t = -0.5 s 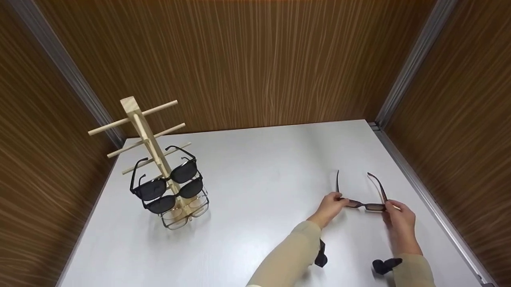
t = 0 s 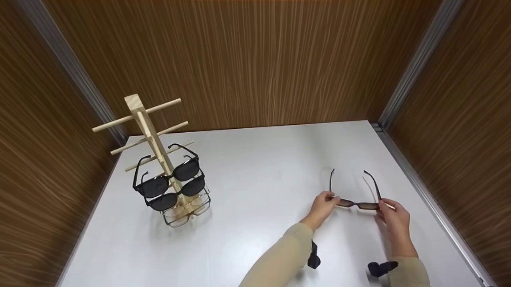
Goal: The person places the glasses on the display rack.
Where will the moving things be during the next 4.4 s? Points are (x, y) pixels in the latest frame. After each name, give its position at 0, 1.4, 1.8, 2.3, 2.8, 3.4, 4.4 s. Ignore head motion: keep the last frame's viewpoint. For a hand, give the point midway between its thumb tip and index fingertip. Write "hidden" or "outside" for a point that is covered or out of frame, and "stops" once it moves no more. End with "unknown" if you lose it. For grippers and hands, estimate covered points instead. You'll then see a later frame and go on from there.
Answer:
brown-tinted sunglasses: (356, 204) (321, 196) (313, 195) (305, 195) (296, 196) (282, 199) (259, 189)
left hand: (341, 194) (305, 184) (297, 184) (288, 184) (278, 188) (262, 192) (234, 188)
right hand: (384, 198) (351, 192) (344, 191) (334, 188) (325, 188) (310, 188) (288, 172)

